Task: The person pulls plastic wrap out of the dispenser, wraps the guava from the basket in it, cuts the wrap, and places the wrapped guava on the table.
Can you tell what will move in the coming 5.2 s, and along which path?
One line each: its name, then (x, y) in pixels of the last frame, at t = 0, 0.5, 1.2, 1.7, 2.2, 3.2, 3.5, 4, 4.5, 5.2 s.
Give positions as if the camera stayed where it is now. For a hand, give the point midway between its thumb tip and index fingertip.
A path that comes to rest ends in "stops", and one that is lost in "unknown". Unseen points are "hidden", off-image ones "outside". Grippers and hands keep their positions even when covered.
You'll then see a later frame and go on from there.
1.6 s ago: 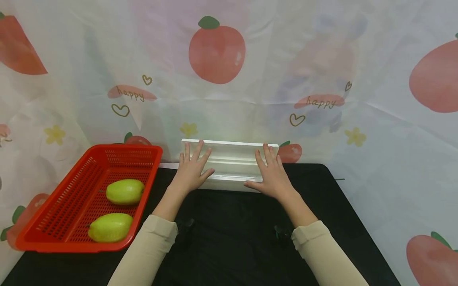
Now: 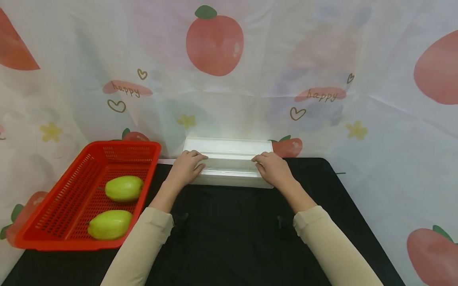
left hand: (215, 162) (218, 166) (218, 167) (213, 166) (207, 164) (205, 164) (205, 164) (204, 165) (201, 161) (201, 155)
right hand: (261, 163) (259, 168) (259, 168) (259, 168) (258, 168) (257, 170) (260, 172) (265, 168) (266, 160) (270, 155)

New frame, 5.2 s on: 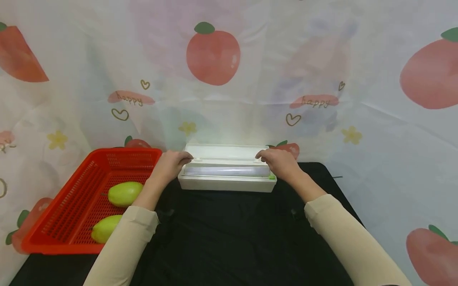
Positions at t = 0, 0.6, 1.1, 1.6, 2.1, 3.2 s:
clear plastic wrap sheet: (225, 165) (227, 162) (227, 160) (227, 158) (226, 155) (227, 149)
left hand: (200, 160) (201, 155) (199, 151) (198, 147) (196, 143) (191, 136)
right hand: (268, 159) (271, 156) (273, 153) (273, 146) (276, 142) (280, 130)

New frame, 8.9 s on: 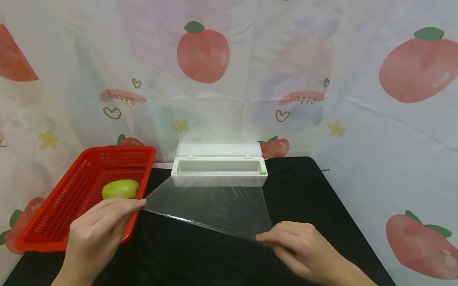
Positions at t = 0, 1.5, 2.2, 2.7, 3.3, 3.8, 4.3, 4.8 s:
clear plastic wrap sheet: (215, 205) (212, 226) (215, 227) (214, 222) stops
left hand: (150, 209) (170, 269) (180, 270) (187, 258) (197, 216) (173, 209) (136, 211) (119, 215)
right hand: (273, 239) (265, 274) (259, 268) (257, 224) (250, 194) (212, 192) (170, 197) (141, 207)

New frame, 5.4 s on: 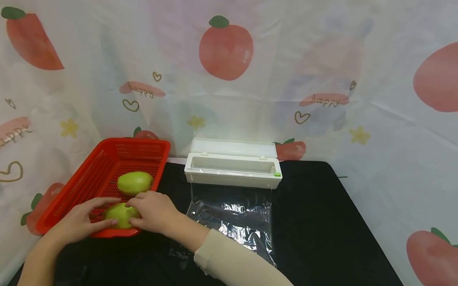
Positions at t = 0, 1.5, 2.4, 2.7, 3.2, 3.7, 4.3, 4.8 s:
green guava: (122, 215) (113, 199) (182, 199) (199, 201) (220, 202) (230, 211) (229, 217) (228, 215)
left hand: (129, 210) (122, 202) (188, 202) (206, 202) (228, 204) (235, 211) (233, 216) (232, 212)
right hand: (139, 213) (131, 198) (200, 200) (217, 202) (238, 206) (244, 212) (242, 218) (242, 215)

